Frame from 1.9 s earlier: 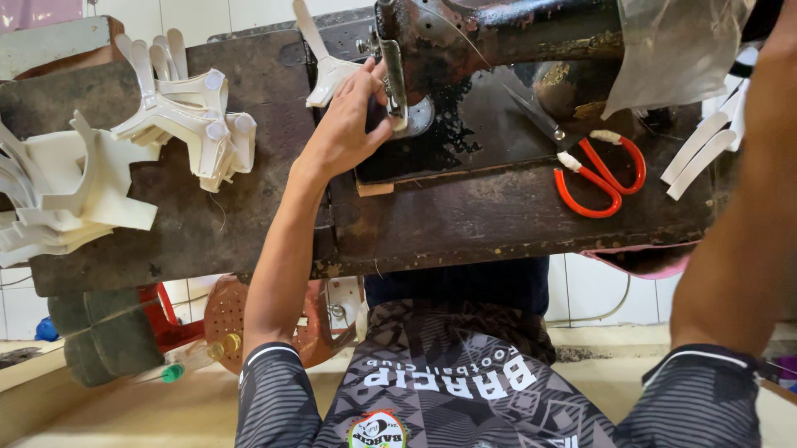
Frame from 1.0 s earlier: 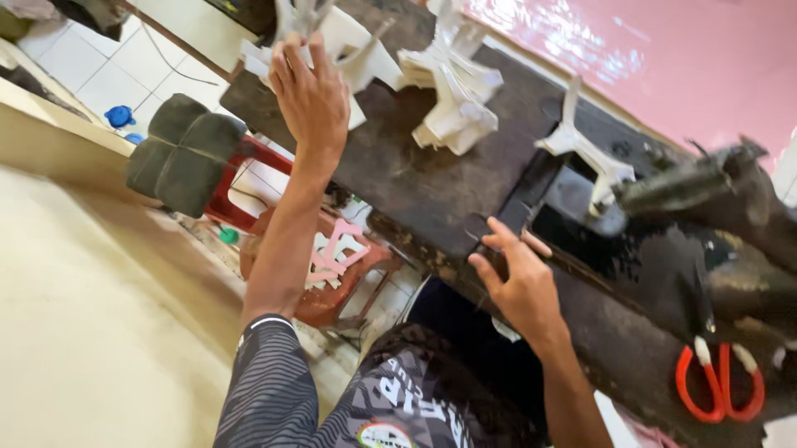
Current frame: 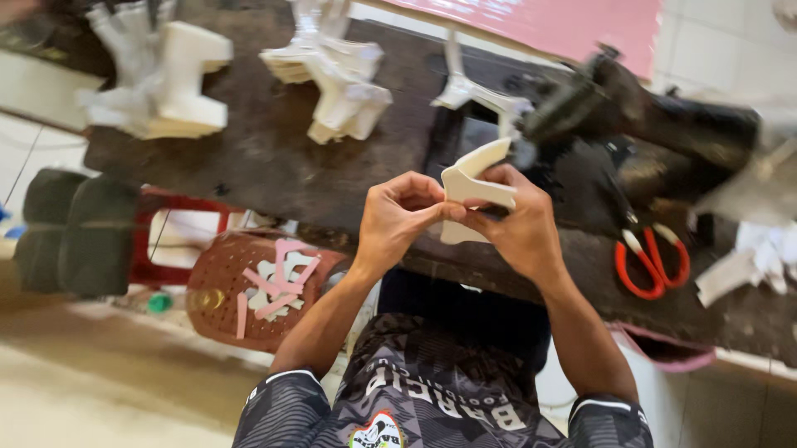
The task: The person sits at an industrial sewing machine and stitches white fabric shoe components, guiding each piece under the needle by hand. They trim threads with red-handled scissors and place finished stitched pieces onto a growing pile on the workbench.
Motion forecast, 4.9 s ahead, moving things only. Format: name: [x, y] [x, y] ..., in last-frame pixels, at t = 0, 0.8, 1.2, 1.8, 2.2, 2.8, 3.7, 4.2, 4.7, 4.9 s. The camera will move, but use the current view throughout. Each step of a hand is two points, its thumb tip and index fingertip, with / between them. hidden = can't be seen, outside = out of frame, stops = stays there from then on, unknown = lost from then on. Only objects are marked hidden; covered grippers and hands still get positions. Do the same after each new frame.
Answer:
white stitched shoe piece with strap: [479, 95] [479, 95] [479, 95] [479, 95] [479, 95] [479, 95] [479, 95] [473, 65] [428, 84] [352, 68]
white padded shoe piece: [471, 189] [521, 215] [524, 214] [531, 204] [535, 195] [540, 188] [538, 177] stops
red-handled scissors: [638, 234] [638, 234] [638, 234] [638, 234] [638, 234] [638, 234] [634, 234] [581, 182] [585, 206] [593, 211]
left hand: [454, 205]/[444, 194] [504, 196]/[502, 188] [494, 204]/[508, 189] [502, 197]/[510, 185] [507, 187]/[512, 176] [510, 180]/[513, 172] [494, 149]/[498, 137] [538, 77]/[541, 61] [453, 64]/[452, 55] [368, 68]/[369, 61]
right hand: [457, 216]/[465, 196] [529, 186]/[537, 173] [519, 183]/[528, 158] [549, 127]/[564, 98] [553, 124]/[579, 86] [584, 160]/[594, 145] [620, 245]/[650, 214] [559, 203]/[590, 188] [569, 220]/[599, 204] [577, 225]/[609, 206]

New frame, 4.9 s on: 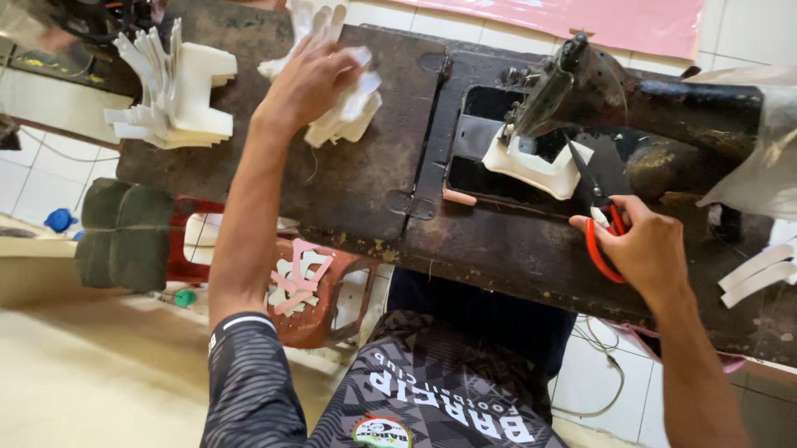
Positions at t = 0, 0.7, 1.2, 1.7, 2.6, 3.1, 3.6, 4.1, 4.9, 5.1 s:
white stitched shoe piece with strap: [346, 72] [320, 67] stops
white padded shoe piece: [533, 168] [551, 153] [550, 148] [546, 163] [527, 168] [527, 171] [520, 174] [519, 166] [516, 163] [517, 160]
red-handled scissors: [598, 205] [661, 222] stops
left hand: [359, 72]/[360, 64] [517, 167]/[529, 142] [524, 165]/[534, 138] [529, 180]/[546, 160] [522, 195]/[538, 170] [511, 188]/[527, 171] [497, 180]/[509, 165] [510, 196]/[514, 182] [493, 190]/[518, 170] [491, 184]/[519, 164]
right hand: [580, 221]/[617, 200] [548, 189]/[574, 149] [539, 159]/[547, 145] [546, 165]/[554, 158] [551, 146]/[550, 142] [547, 149]/[549, 143] [531, 204]/[555, 192] [534, 210]/[536, 197] [542, 195]/[544, 183] [542, 194]/[542, 179]

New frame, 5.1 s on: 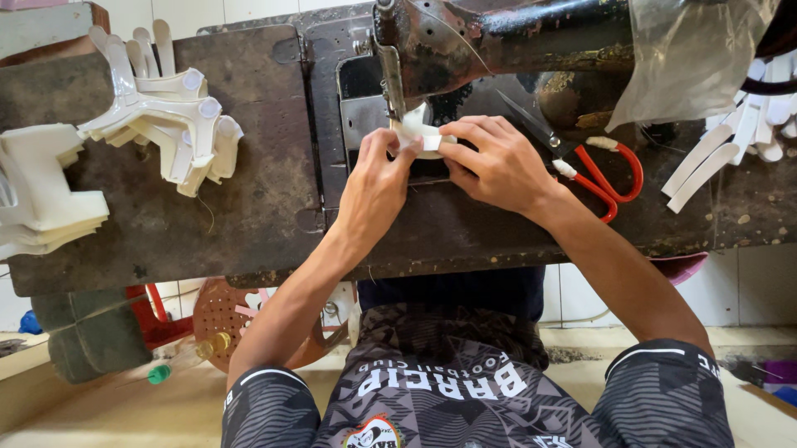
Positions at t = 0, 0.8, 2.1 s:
white padded shoe piece: [413, 133] [418, 127] [409, 116]
left hand: [398, 168]/[417, 138] [402, 152]/[399, 134] [394, 126]/[389, 90]
right hand: [451, 162]/[444, 149] [434, 180]/[421, 165] [430, 87]/[418, 79]

